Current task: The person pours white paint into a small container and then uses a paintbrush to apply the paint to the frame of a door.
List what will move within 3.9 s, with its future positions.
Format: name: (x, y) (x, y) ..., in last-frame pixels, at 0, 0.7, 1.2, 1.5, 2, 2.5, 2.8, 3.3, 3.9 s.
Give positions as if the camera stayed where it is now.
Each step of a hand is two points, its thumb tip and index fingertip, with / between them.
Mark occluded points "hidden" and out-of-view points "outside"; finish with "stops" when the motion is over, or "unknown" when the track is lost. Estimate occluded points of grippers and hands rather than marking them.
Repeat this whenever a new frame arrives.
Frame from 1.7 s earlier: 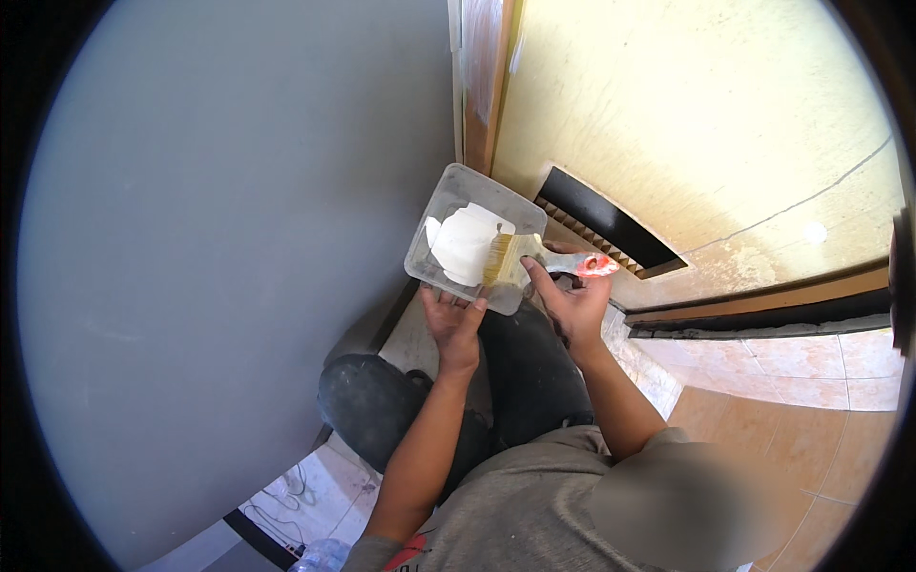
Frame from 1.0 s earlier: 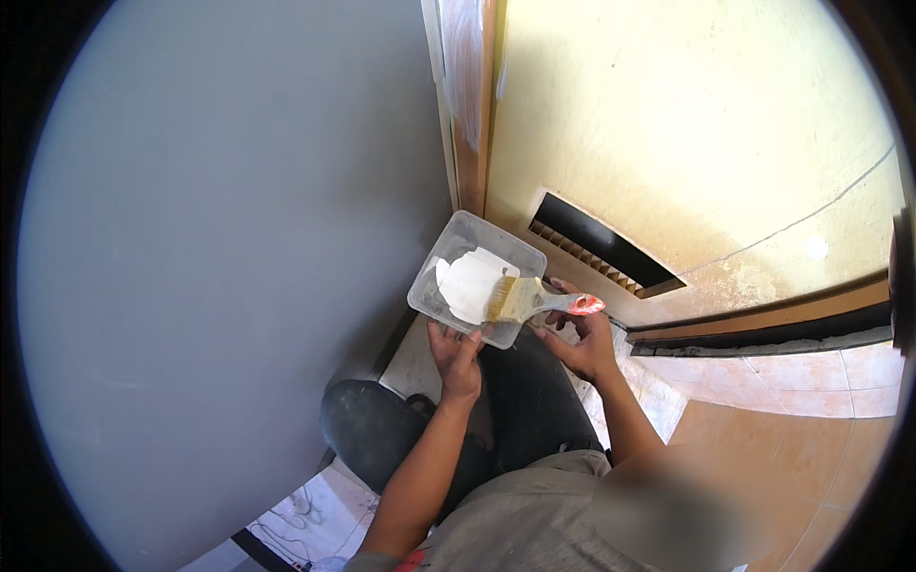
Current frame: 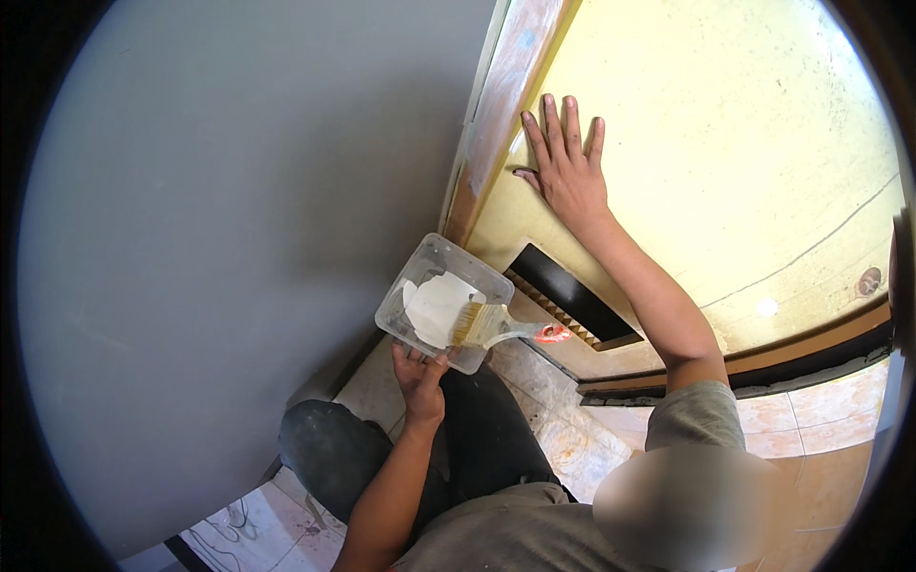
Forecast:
paintbrush with red-tipped handle: (504, 327) (501, 325) (505, 327) (503, 330) (501, 330) (493, 320) (502, 324) (499, 314) (494, 304)
left hand: (443, 358)/(412, 321) (440, 357)/(408, 322) (440, 360)/(414, 321) (440, 359)/(413, 321) (439, 360)/(411, 320) (430, 356)/(404, 321) (439, 348)/(419, 313) (435, 336)/(415, 309) (443, 332)/(422, 315)
right hand: (518, 175)/(531, 116) (508, 232)/(523, 187) (506, 244)/(506, 202) (497, 215)/(509, 163) (505, 230)/(498, 183) (625, 79)/(647, 49) (638, 273)/(644, 262) (597, 272)/(590, 240) (613, 277)/(570, 258)

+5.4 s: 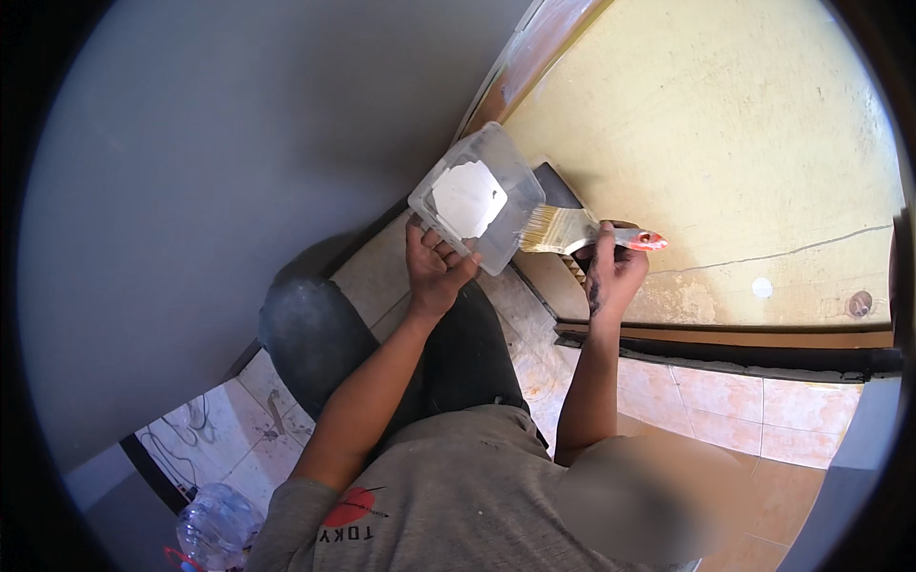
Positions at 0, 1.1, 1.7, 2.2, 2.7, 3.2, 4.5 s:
clear plastic paint container: (477, 197) (472, 195) (463, 213) (451, 226) stops
paintbrush with red-tipped handle: (587, 233) (551, 263) (595, 224) (512, 116) (507, 105) (507, 103) (544, 87)
left hand: (476, 258)/(438, 207) (473, 246)/(437, 208) (467, 250)/(434, 228) (455, 257)/(422, 245) stops
right hand: (605, 225)/(598, 230) (562, 294)/(557, 264) (605, 241)/(611, 225) (516, 122)/(517, 111) (508, 139)/(508, 113) (505, 115)/(511, 104) (535, 104)/(548, 95)

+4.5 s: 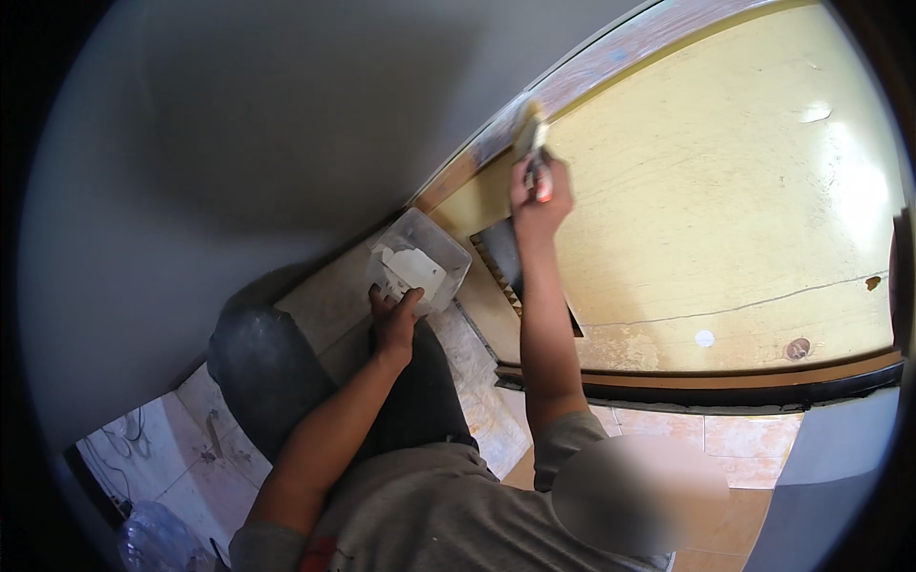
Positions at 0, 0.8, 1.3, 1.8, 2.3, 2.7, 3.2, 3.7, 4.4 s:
clear plastic paint container: (419, 262) (422, 261) (424, 265) (427, 265) (425, 261) (417, 267) (422, 271) (411, 277) (394, 272)
paintbrush with red-tipped handle: (535, 146) (474, 173) (474, 165) (467, 174) (529, 120) (439, 183) (456, 187) (443, 195) (482, 162)
left hand: (419, 292)/(388, 279) (420, 292)/(389, 282) (422, 294)/(392, 282) (425, 294)/(396, 283) (421, 289)/(394, 279) (418, 295)/(390, 284) (417, 295)/(391, 288) (413, 300)/(385, 293) (398, 297)/(371, 288)
right hand: (524, 160)/(538, 153) (468, 187)/(478, 178) (466, 177)/(478, 172) (466, 183)/(474, 170) (522, 155)/(528, 128) (439, 199)/(444, 184) (446, 199)/(455, 185) (443, 210)/(448, 193) (469, 177)/(483, 166)

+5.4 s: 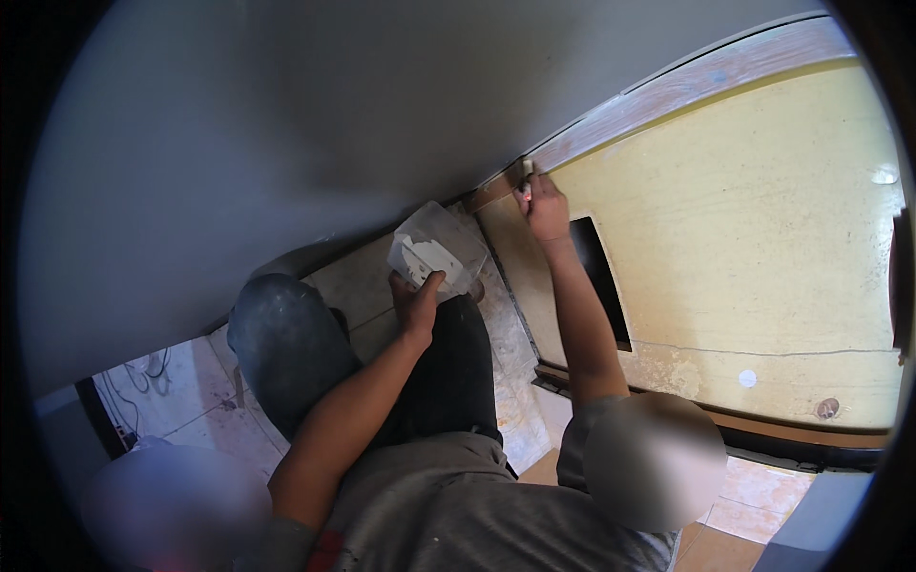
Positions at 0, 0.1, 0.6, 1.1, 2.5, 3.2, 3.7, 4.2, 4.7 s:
clear plastic paint container: (438, 250) (437, 250) (454, 231) (508, 238) (425, 300) (432, 299) (430, 299) (430, 300) (427, 293)
paintbrush with red-tipped handle: (527, 176) (550, 165) (593, 255) (561, 273) (503, 200) (474, 209) (507, 198) (463, 203) (475, 202)
left hand: (440, 274)/(411, 265) (439, 274)/(410, 263) (442, 278)/(422, 243) (481, 306)/(461, 230) (417, 325)/(403, 311) stops
right hand: (518, 192)/(529, 175) (540, 185)/(552, 169) (610, 248)/(612, 242) (557, 275)/(571, 262) (498, 212)/(504, 197) (467, 219)/(475, 212) (494, 215)/(499, 199) (464, 215)/(470, 201) (469, 210)/(476, 203)

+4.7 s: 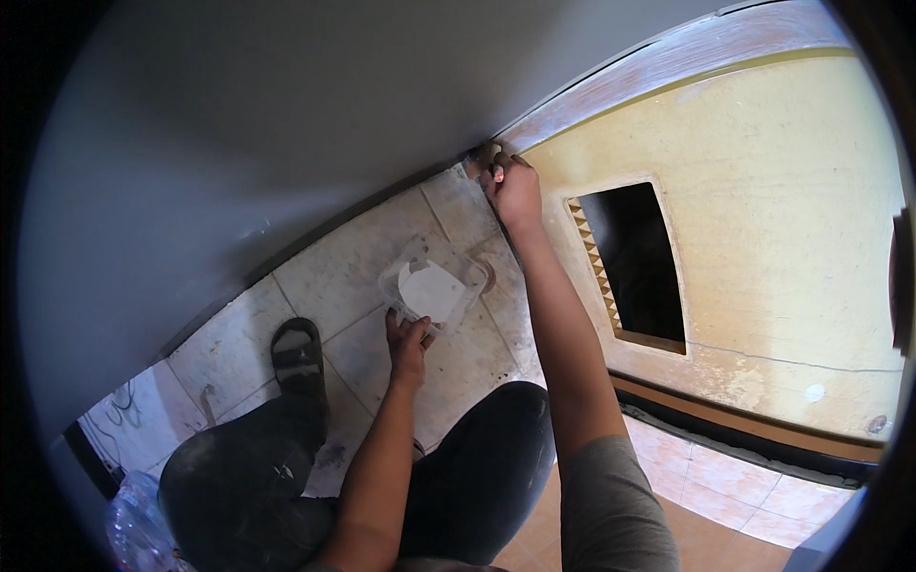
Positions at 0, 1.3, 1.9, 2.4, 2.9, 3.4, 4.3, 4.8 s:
clear plastic paint container: (432, 283) (414, 289) (418, 288) (418, 290) (420, 289) (449, 283) (484, 262) (430, 255)
paintbrush with red-tipped handle: (495, 162) (483, 171) (492, 176) (499, 158) (551, 224) (531, 288) (501, 284) (528, 260)
left hand: (426, 321)/(405, 302) (412, 321)/(390, 305) (413, 321)/(391, 304) (412, 322)/(391, 306) (413, 321)/(393, 305) (444, 323)/(423, 291) (466, 315)/(445, 265) (435, 296)/(403, 275)
right hand: (488, 172)/(496, 163) (475, 193)/(479, 171) (476, 192)/(488, 175) (487, 165)/(500, 153) (551, 224)/(559, 223) (530, 293)/(539, 288) (501, 286)/(510, 278) (558, 274)/(549, 258)

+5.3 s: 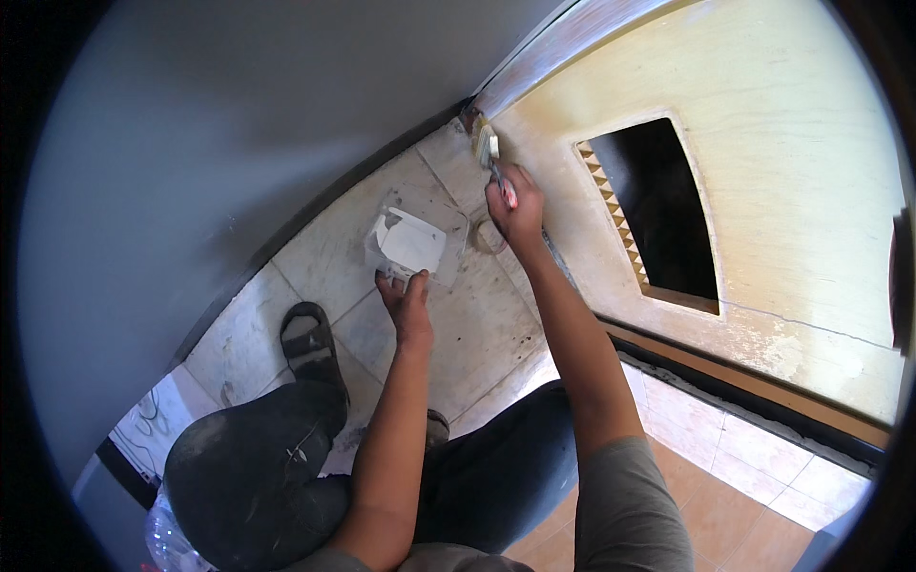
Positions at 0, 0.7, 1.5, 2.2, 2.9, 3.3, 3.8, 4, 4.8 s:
clear plastic paint container: (415, 240) (410, 239) (421, 240) (408, 238) (394, 234) (393, 234) (397, 234) (388, 239) (384, 237)
paintbrush with red-tipped handle: (494, 160) (488, 141) (485, 136) (477, 147) (486, 197) (493, 180) (471, 164) (467, 156) (475, 159)
left hand: (423, 274)/(385, 262) (420, 275)/(384, 265) (430, 273)/(394, 262) (419, 271)/(383, 261) (404, 265)/(370, 260) (401, 266)/(368, 264) (402, 267)/(368, 264) (399, 269)/(364, 267) (392, 271)/(359, 267)
right hand: (493, 185)/(496, 161) (473, 163)/(482, 145) (472, 155)/(480, 137) (467, 165)/(481, 144) (494, 235)/(496, 218) (490, 227)/(487, 208) (465, 187)/(474, 186) (459, 179)/(469, 179) (458, 172)/(471, 175)

